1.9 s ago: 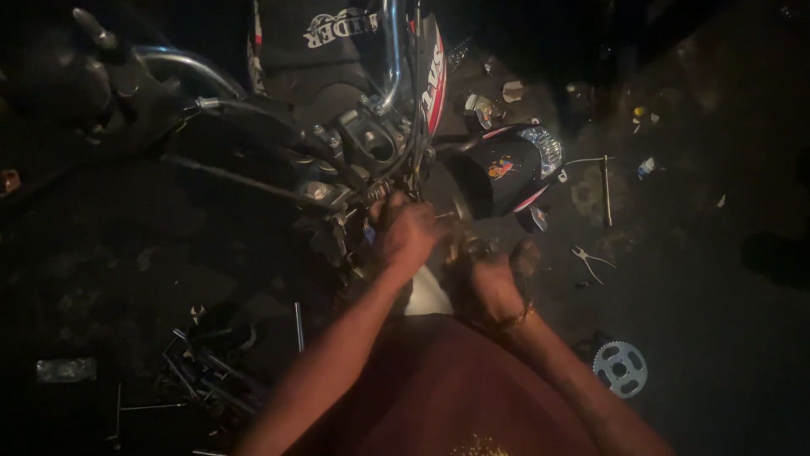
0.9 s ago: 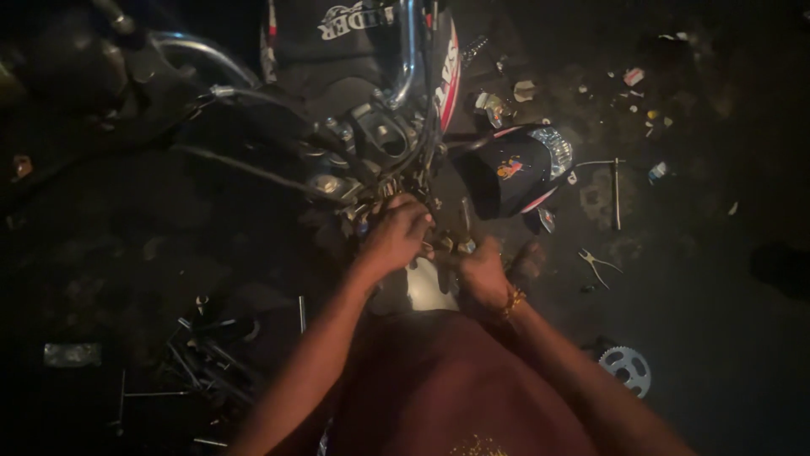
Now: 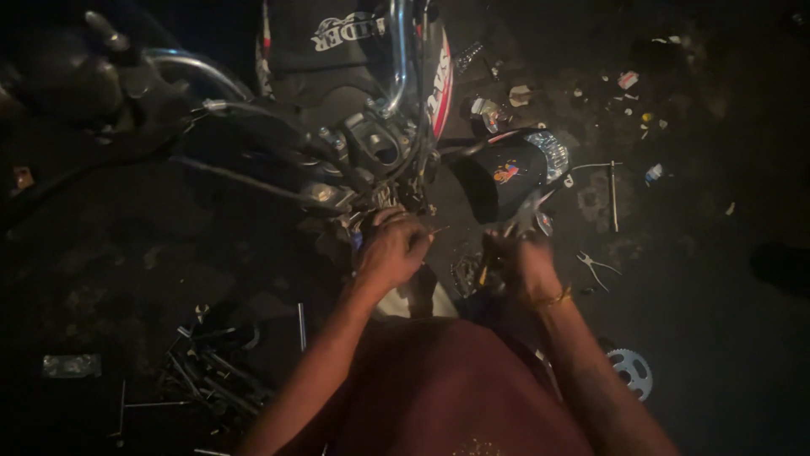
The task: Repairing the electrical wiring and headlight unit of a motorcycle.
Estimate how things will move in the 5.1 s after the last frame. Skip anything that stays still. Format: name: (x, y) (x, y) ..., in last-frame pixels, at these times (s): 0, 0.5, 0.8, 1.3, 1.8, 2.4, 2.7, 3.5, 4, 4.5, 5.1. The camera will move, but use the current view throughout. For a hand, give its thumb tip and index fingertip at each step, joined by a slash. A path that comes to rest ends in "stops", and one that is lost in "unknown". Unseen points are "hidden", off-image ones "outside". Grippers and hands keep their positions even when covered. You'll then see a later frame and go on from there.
wire stripper with orange and black handles: (519, 232) (462, 249) (455, 245) (457, 245) (459, 242) (457, 250) (460, 247) (466, 244) (466, 256) stops
left hand: (427, 239)/(428, 236) (423, 226)/(424, 223) (424, 229)/(427, 226) (426, 228)/(427, 225) (426, 234)/(426, 229) (432, 237)/(429, 231) (455, 256)/(432, 246) (450, 237)/(432, 235) (456, 254)/(430, 245) (464, 265)/(444, 249) (463, 253)/(443, 243)
right hand: (493, 233)/(493, 235) (452, 271)/(453, 263) (450, 270)/(448, 265) (458, 280)/(455, 274) (465, 275)/(455, 256) (461, 279)/(459, 267) (456, 267)/(463, 264) (451, 262)/(451, 257) (455, 272)/(458, 271) (465, 277)/(466, 268) (461, 271)/(469, 263)

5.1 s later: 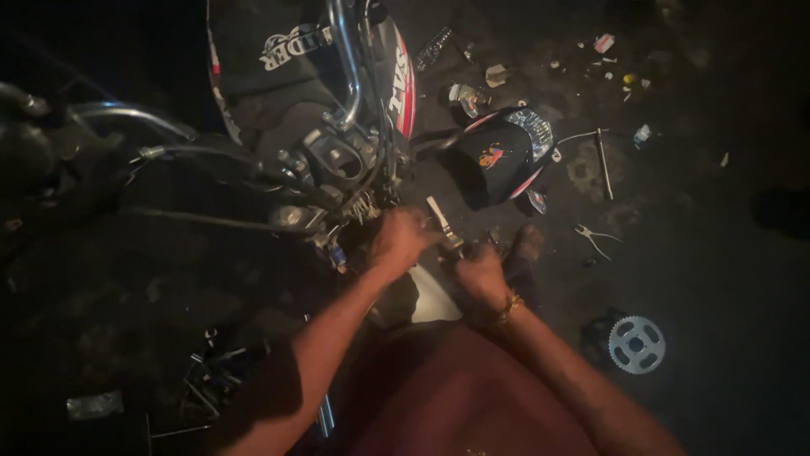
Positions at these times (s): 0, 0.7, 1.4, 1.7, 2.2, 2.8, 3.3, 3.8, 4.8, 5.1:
wire stripper with orange and black handles: (453, 241) (446, 244) (438, 237) (433, 228) (438, 231) (473, 226) (477, 231) (455, 236) (482, 222) (470, 217)
wiring harness with blue and white connectors: (361, 234) (357, 236) (367, 212) (370, 211) (373, 212) (388, 220) (383, 221) (364, 223) (356, 228) (353, 224)
left hand: (444, 240)/(424, 234) (445, 237)/(428, 226) (407, 216)/(414, 224) (399, 214)/(408, 226) (403, 219)/(411, 221) (466, 234)/(440, 229) (466, 232)/(445, 224) (445, 231)/(428, 230) (418, 228)/(416, 230) (419, 231)/(420, 224)
right hand: (448, 258)/(455, 249) (436, 258)/(443, 253) (430, 266)/(423, 254) (428, 245)/(420, 213) (434, 243)/(430, 208) (461, 243)/(453, 219) (464, 235)/(465, 239) (453, 233)/(450, 241) (453, 237)/(463, 211) (435, 224)/(443, 214)

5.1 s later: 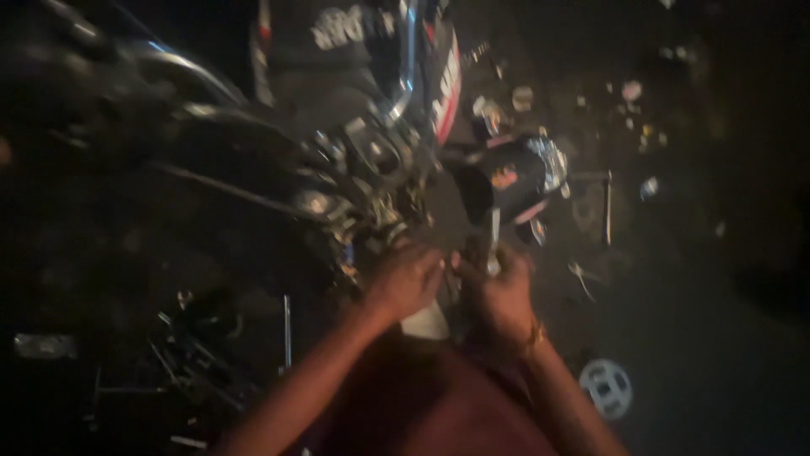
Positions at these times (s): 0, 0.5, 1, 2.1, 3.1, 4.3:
wire stripper with orange and black handles: (494, 263) (534, 232) (363, 26) (352, 44) stops
wiring harness with blue and white connectors: (375, 241) (397, 224) (397, 214) (372, 237) (382, 243) (401, 257)
black ignition switch with cable: hidden hidden hidden hidden (553, 334) (476, 255)
left hand: (439, 264)/(441, 256) (431, 252)/(439, 240) (424, 244)/(432, 231) (413, 261)/(410, 245) (401, 261)/(406, 248) (399, 290)/(406, 291)
right hand: (457, 261)/(466, 252) (510, 234)/(508, 232) (374, 47)/(384, 29) outside (542, 337)/(530, 318) (459, 251)/(461, 244)

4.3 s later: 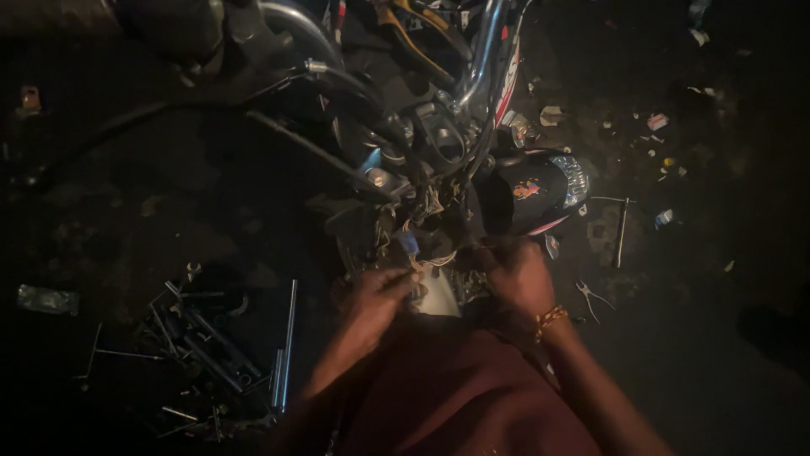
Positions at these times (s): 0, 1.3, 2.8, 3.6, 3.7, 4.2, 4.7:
wiring harness with blue and white connectors: (421, 250) (437, 253) (425, 252) (431, 257) (431, 258) (425, 261) (418, 264)
black ignition switch with cable: (495, 257) (510, 297) (512, 298) (499, 306) (489, 309) (472, 319) (466, 314)
left hand: (416, 281)/(421, 284) (444, 280)/(442, 288) (427, 259)/(437, 270) (438, 262)/(443, 261) (434, 262)/(441, 259) (437, 269)/(439, 276) (438, 274)/(434, 280)
right hand: (480, 250)/(480, 244) (520, 292)/(512, 282) (526, 296)/(519, 289) (496, 280)/(498, 298) (487, 288)/(488, 296) (471, 307)/(474, 299) (473, 321)/(463, 303)

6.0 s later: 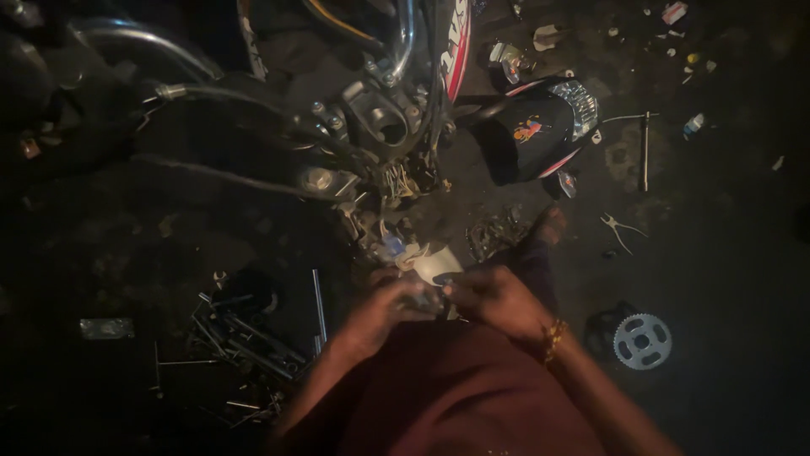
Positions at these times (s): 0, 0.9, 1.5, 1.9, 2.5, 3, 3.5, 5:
wiring harness with blue and white connectors: (401, 252) (422, 215) (399, 215) (372, 222) (350, 233) (378, 243) (380, 241) (362, 253)
black ignition switch with cable: (453, 299) (463, 295) (438, 271) (419, 296) (414, 259) (452, 273) (462, 282) (447, 310)
left hand: (417, 285)/(410, 276) (414, 178)/(430, 184) (418, 211)/(405, 200) (369, 218)/(385, 208) (337, 231)/(350, 213) (376, 232)/(383, 215) (366, 222)/(385, 211) (393, 252)/(404, 244)
right hand: (450, 290)/(444, 288) (461, 273)/(447, 288) (436, 246)/(437, 236) (432, 290)/(418, 277) (406, 251)/(403, 246) (454, 254)/(423, 261) (457, 261)/(428, 269) (429, 294)/(430, 293)

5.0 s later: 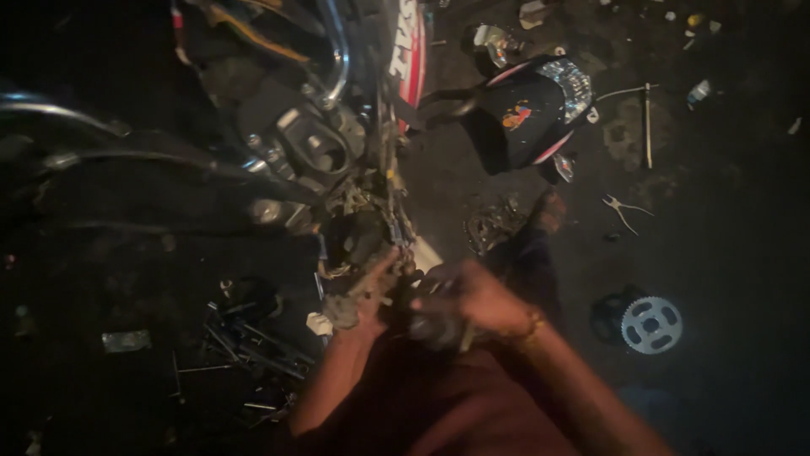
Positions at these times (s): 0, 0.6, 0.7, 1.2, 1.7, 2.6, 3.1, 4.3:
wiring harness with blue and white connectors: (356, 263) (355, 261) (351, 261) (353, 259) (352, 260) (354, 250) (371, 262) (393, 263)
black ignition switch with cable: (437, 320) (438, 279) (449, 261) (475, 260) (472, 282) (438, 263) (452, 267) (450, 255)
left hand: (386, 260)/(398, 251) (362, 269)/(380, 256) (365, 269)/(378, 250) (386, 253)/(384, 244) (390, 261)/(381, 238) (348, 260)/(375, 232) (426, 269)/(392, 222) (391, 297)/(398, 288)
right hand: (415, 307)/(420, 303) (409, 255)/(416, 240) (435, 242)/(431, 234) (476, 231)/(441, 225) (451, 264)/(438, 235) (446, 249)/(413, 222) (437, 244)/(439, 239) (447, 245)/(433, 248)

